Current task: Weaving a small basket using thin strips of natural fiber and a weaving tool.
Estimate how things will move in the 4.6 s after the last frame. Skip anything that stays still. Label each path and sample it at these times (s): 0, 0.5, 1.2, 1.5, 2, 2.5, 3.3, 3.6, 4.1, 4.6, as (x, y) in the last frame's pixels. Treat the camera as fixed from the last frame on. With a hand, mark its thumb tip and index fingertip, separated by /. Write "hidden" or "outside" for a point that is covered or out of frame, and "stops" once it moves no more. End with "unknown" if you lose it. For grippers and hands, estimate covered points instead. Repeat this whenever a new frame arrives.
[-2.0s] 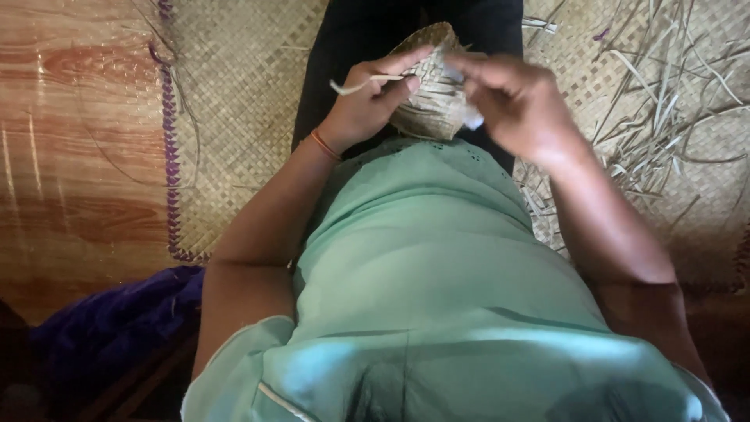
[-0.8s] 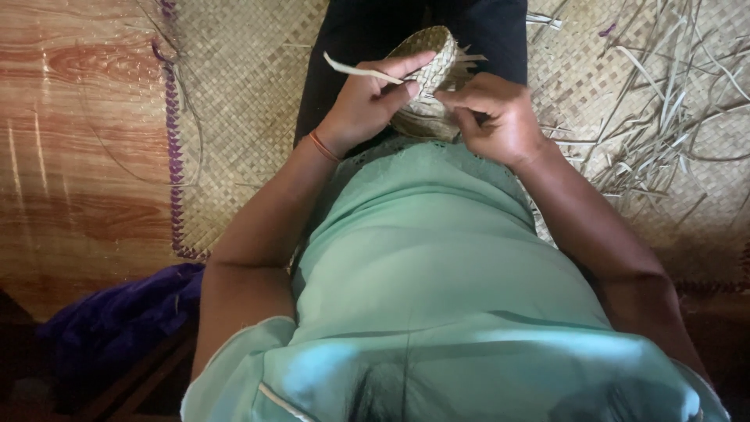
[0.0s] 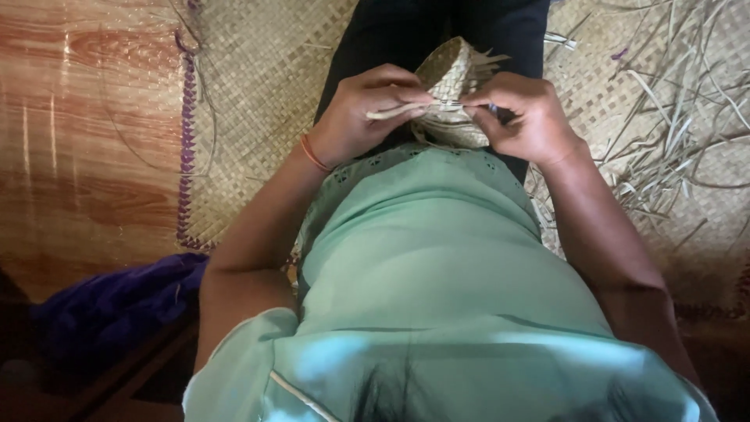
small woven basket: (454, 91) (455, 89) (450, 69) (450, 78) (452, 77) (442, 106) (442, 131) (442, 131) (443, 124) (444, 119)
knife with yellow-green handle: hidden hidden hidden hidden hidden hidden (540, 26) (540, 26) (540, 26) (583, 43)
thin fiber strip: (404, 109) (443, 106) (450, 112) (453, 115) (461, 100) (441, 48) (487, 46) (491, 52) (449, 96) (452, 94)
left hand: (422, 113)/(430, 97) (433, 96)/(434, 95) (453, 109)/(443, 108) (443, 113)/(428, 112) (442, 96)/(430, 102) (423, 56)/(425, 64) (466, 57)/(461, 68) (472, 62)/(470, 66) (405, 99)/(420, 81) (407, 111)/(425, 100)
right hand: (474, 110)/(467, 102) (472, 112)/(462, 102) (456, 115)/(457, 106) (466, 126)/(468, 116) (472, 116)/(473, 102) (565, 23)/(561, 15) (519, 51)/(534, 28) (512, 53)/(527, 29) (505, 46)/(522, 21) (537, 58)/(538, 43)

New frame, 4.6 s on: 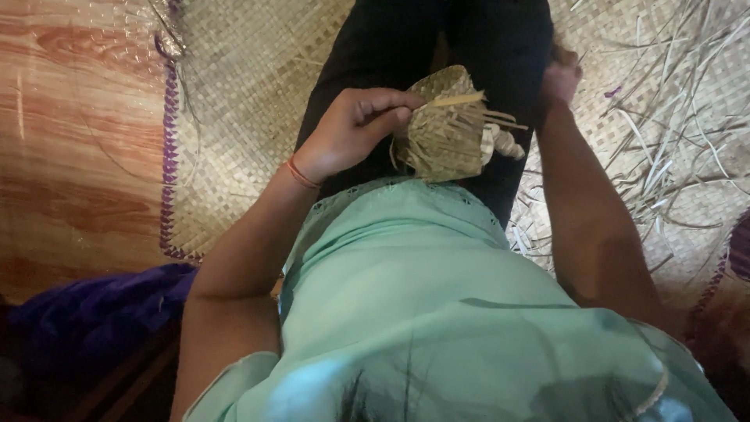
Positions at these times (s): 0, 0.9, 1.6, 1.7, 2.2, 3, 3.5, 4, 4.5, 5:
small woven basket: (445, 127) (463, 124) (458, 143) (461, 148) (447, 166) (447, 166) (443, 158) (444, 156) (448, 157) (453, 160)
knife with yellow-green handle: (591, 52) (691, 102) (680, 155) (670, 160) (660, 165) (642, 168) (632, 165) (633, 164) (631, 162) (634, 157)
thin fiber strip: (455, 101) (462, 139) (451, 191) (436, 187) hidden hidden hidden hidden (411, 138) (415, 127)
left hand: (406, 116)/(425, 105) (417, 119)/(430, 101) (420, 128)/(431, 109) (419, 126)/(430, 107) (422, 125)/(430, 103) (420, 95)/(425, 68) (417, 81)/(419, 60) (419, 76)/(421, 57) (422, 69)/(421, 51) (423, 66)/(422, 44)
right hand: (538, 60)/(541, 44) (655, 158)/(675, 145) (645, 186)/(679, 182) (638, 191)/(669, 183) (633, 195)/(663, 187) (618, 199)/(644, 185) (611, 202)/(635, 189) stops

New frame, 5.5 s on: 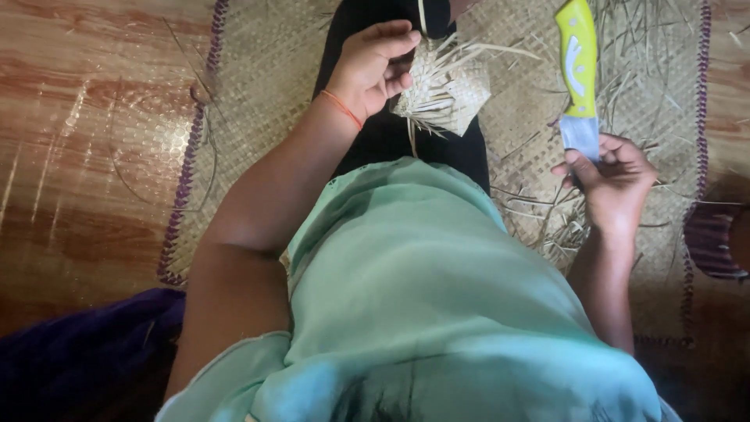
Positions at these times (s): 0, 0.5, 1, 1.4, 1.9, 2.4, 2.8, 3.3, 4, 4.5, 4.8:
small woven basket: (445, 86) (461, 88) (514, 82) (500, 95) (509, 101) (509, 101) (509, 101) (509, 101) (509, 101) (521, 84) (551, 84)
knife with yellow-green handle: (580, 96) (557, 84) (456, 135) (464, 158) (443, 112) (443, 109) (484, 39) (495, 43) (249, 130) (276, 139) (276, 139)
metal weaving tool with white cloth-wrapped handle: (488, 69) (488, 69) (488, 69) (488, 69) (488, 69) (488, 69) (488, 69) (488, 69) (488, 69) (488, 69) (498, 119)
thin fiber strip: (422, 18) outside (569, 50) (569, 50) (569, 50) (532, 40) (533, 49) (537, 39) (532, 67) (546, 69) (465, 97)
left hand: (410, 40)/(406, 27) (424, 67)/(425, 38) (427, 145)/(441, 116) (412, 113)/(429, 136) (418, 140)/(415, 137) (417, 139)/(418, 132) (475, 83)/(442, 77) (477, 77)/(461, 84) (258, 142)/(239, 154) (448, 137)/(443, 72) (429, 121)/(452, 73)
right hand: (572, 157)/(587, 142) (569, 141)/(574, 130) (498, 152)/(495, 141) (521, 148)/(509, 150) (576, 82)/(584, 87) (469, 95)/(468, 88) (464, 97)/(465, 94) (461, 95)/(461, 91) (478, 81)/(480, 79) (475, 99)/(481, 92) (482, 96)/(485, 91)

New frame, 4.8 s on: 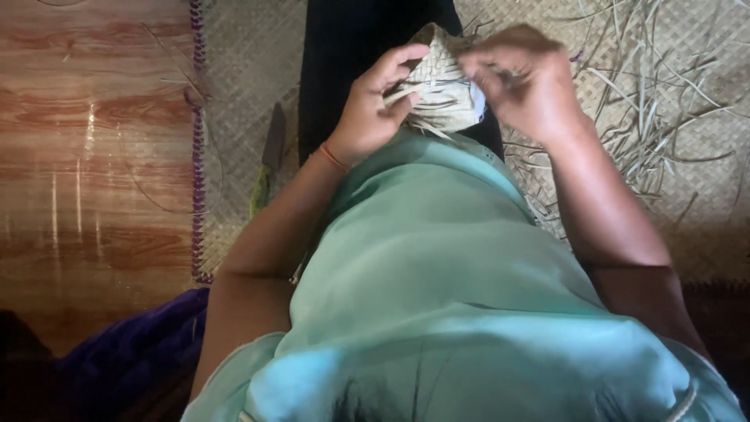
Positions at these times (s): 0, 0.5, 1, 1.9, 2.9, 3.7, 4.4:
small woven basket: (441, 84) (416, 81) (405, 84) (406, 81) (411, 84) (419, 81) (414, 77)
metal weaving tool with white cloth-wrapped handle: (475, 94) (446, 84) (447, 88) (429, 95) (429, 99) (446, 70) (439, 75)
thin fiber strip: (404, 93) (389, 90) (407, 98) (405, 103) (413, 105) hidden hidden
left hand: (415, 105)/(424, 51) (402, 100)/(412, 56) (411, 104)/(410, 96) (397, 100)/(385, 104) (400, 102)/(392, 100) (402, 84)/(395, 85) (402, 94)/(403, 69)
right hand: (464, 67)/(463, 63) (456, 93)/(447, 79) (452, 97)/(439, 84) (440, 102)/(426, 94) (445, 106)/(427, 96) (456, 86)/(445, 72) (433, 96)/(430, 86)

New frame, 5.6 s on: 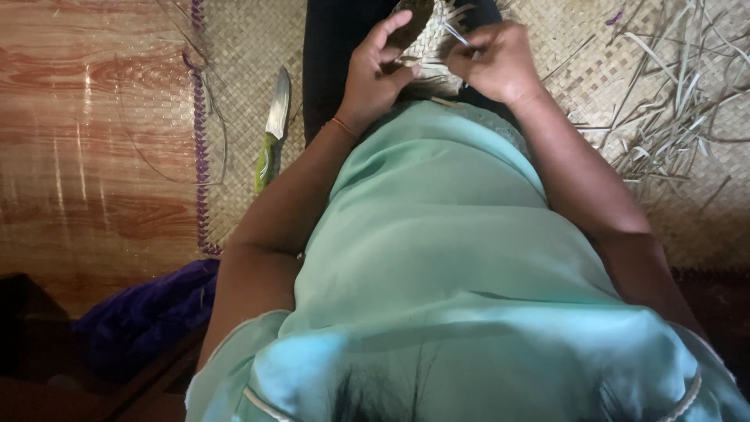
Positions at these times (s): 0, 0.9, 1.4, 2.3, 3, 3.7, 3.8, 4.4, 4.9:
small woven basket: (424, 49) (430, 44) (430, 36) (436, 44) (434, 49) (452, 33) (450, 32) (468, 31) (474, 29)
metal weaving tool with white cloth-wrapped handle: (461, 38) (492, 16) (495, 29) (515, 20) (500, 30) (555, 24) (551, 25) (517, 32) (530, 33)
left hand: (415, 75)/(407, 14) (413, 63)/(394, 2) (402, 24)/outside (390, 4)/outside (403, 52)/(411, 41) (414, 27)/(424, 5) (417, 26)/(426, 4) (439, 33)/(452, 11) (443, 32)/(456, 9)
right hand: (454, 60)/(452, 52) (494, 34)/(494, 29) (471, 48)/(473, 26) (478, 27)/(489, 25) (475, 26)/(475, 30) (513, 23)/(521, 12) (505, 27)/(516, 12) (492, 29)/outside (508, 37)/outside

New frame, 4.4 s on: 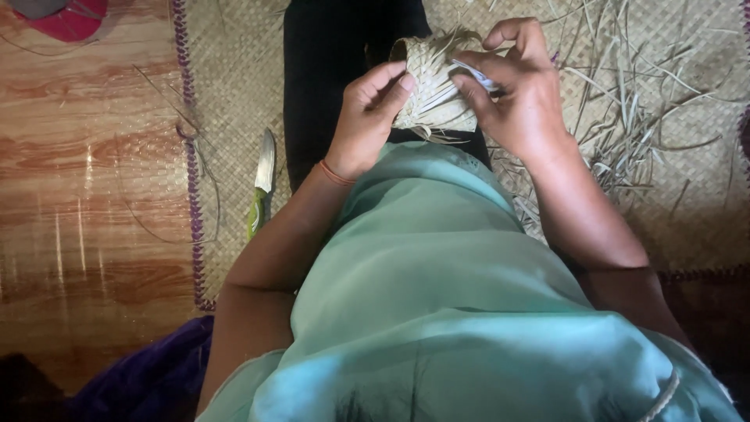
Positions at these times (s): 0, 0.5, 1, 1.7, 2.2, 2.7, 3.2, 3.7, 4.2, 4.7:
small woven basket: (436, 82) (441, 79) (451, 78) (444, 76) (436, 79) (440, 82) (426, 80) (432, 83) (425, 81) (444, 82)
metal weaving tool with white cloth-wrapped handle: (478, 79) (487, 79) (465, 114) (457, 106) (454, 107) (445, 104) (447, 107) (445, 112) (442, 106) (446, 105)
left hand: (412, 86)/(421, 67) (415, 85)/(424, 65) (416, 84)/(422, 63) (420, 90)/(419, 66) (419, 93)/(418, 73) (409, 89)/(414, 67) (412, 97)/(411, 78) (406, 90)/(408, 69) (407, 92)/(406, 71) (416, 97)/(414, 76)
right hand: (457, 78)/(457, 54) (469, 84)/(476, 53) (474, 127)/(467, 106) (471, 125)/(459, 109) (465, 123)/(454, 113) (454, 121)/(440, 109) (468, 122)/(449, 107) (451, 119)/(441, 105) (465, 119)/(443, 99) (456, 114)/(440, 117)

